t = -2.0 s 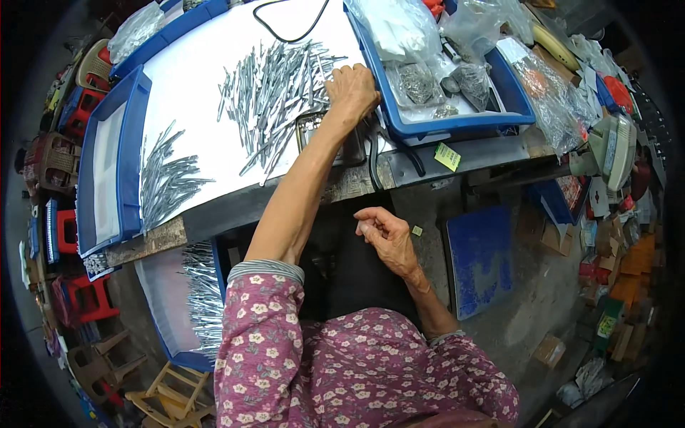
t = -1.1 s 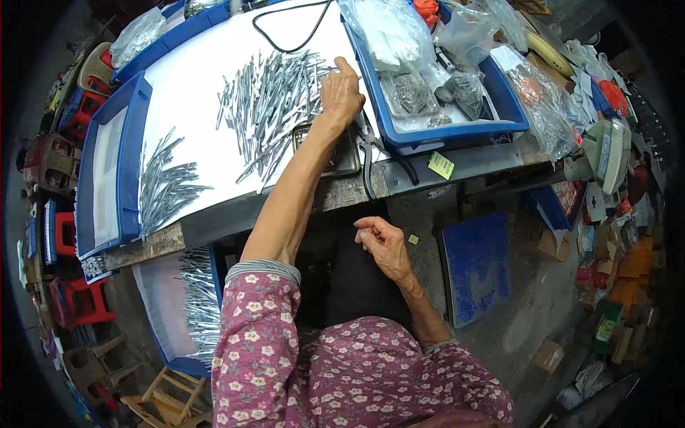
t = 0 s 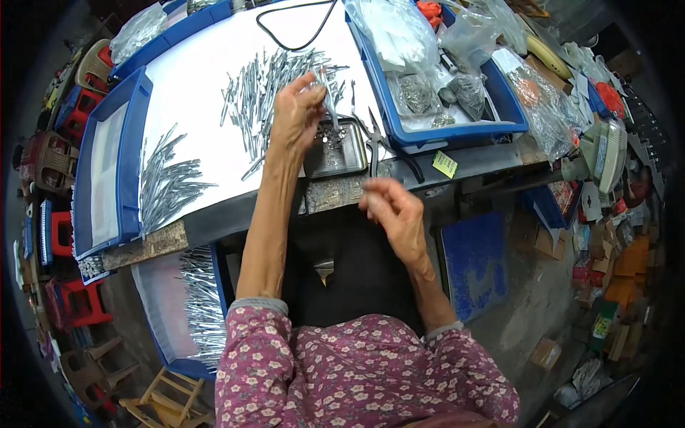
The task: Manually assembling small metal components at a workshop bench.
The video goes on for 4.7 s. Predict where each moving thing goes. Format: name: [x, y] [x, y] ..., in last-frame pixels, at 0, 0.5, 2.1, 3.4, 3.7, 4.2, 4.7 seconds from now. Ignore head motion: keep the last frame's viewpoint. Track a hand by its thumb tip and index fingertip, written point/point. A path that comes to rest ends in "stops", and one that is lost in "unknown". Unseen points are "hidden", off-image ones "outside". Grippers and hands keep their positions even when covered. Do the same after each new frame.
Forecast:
small bunch of silver metal rods: [327, 100] [281, 147] [225, 193] [197, 245] [201, 242] [205, 241] [212, 232]
single silver metal rod: [353, 95] [353, 95] [329, 71] [190, 251] [196, 248] [201, 245] [213, 237]
tiny metal spring: hidden hidden hidden hidden hidden [206, 137] [215, 159]
left hand: [323, 90]/[319, 77] [282, 144]/[273, 124] [230, 184]/[248, 175] [206, 235]/[212, 227] [213, 233]/[218, 229] [216, 230]/[225, 229] [224, 222]/[233, 218]
right hand: [371, 199]/[364, 186] [293, 166]/[294, 154] [340, 78]/[349, 66] [190, 140]/[190, 139] [203, 142]/[200, 137] [212, 140]/[206, 133] [210, 161]/[211, 160]

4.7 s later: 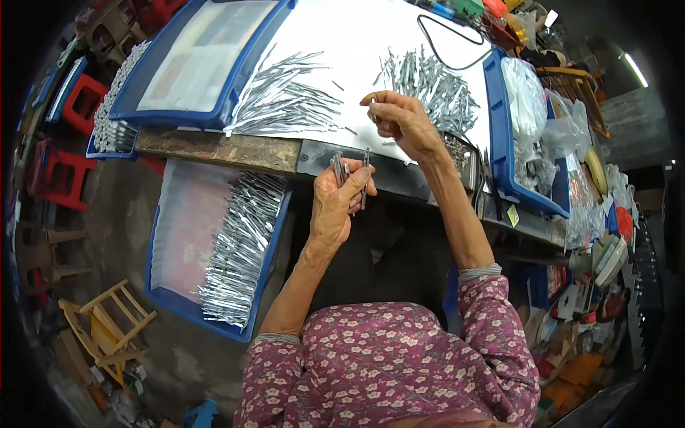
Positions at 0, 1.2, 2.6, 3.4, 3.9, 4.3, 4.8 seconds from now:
small bunch of silver metal rods: [339, 171] [394, 192] [390, 195] [385, 202] [378, 208] [375, 217] [370, 224]
single silver metal rod: [365, 178] [415, 199] [410, 201] [406, 201] [398, 209] [395, 219] [384, 226]
tiny metal spring: [375, 109] [427, 170] [424, 175] hidden hidden hidden hidden
left hand: [365, 169]/[369, 171] [421, 197]/[415, 199] [414, 201]/[411, 204] [407, 204]/[404, 211] [399, 212]/[395, 220] [397, 220]/[393, 227] [386, 224]/[385, 230]
right hand: [373, 108]/[364, 107] [435, 158]/[427, 164] [424, 162]/[423, 172] [418, 167]/[417, 180] [410, 175]/[412, 188] [407, 182]/[410, 199] [395, 222]/[383, 229]

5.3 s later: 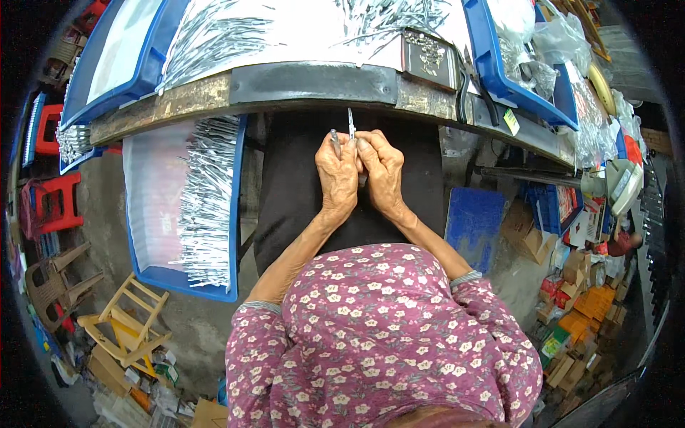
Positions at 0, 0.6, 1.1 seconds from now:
left hand: [354, 138]/[357, 145] [354, 135]/[354, 145] [366, 33]/[354, 33]
right hand: [362, 143]/[353, 142] [364, 141]/[352, 142] [383, 132]/[375, 129]

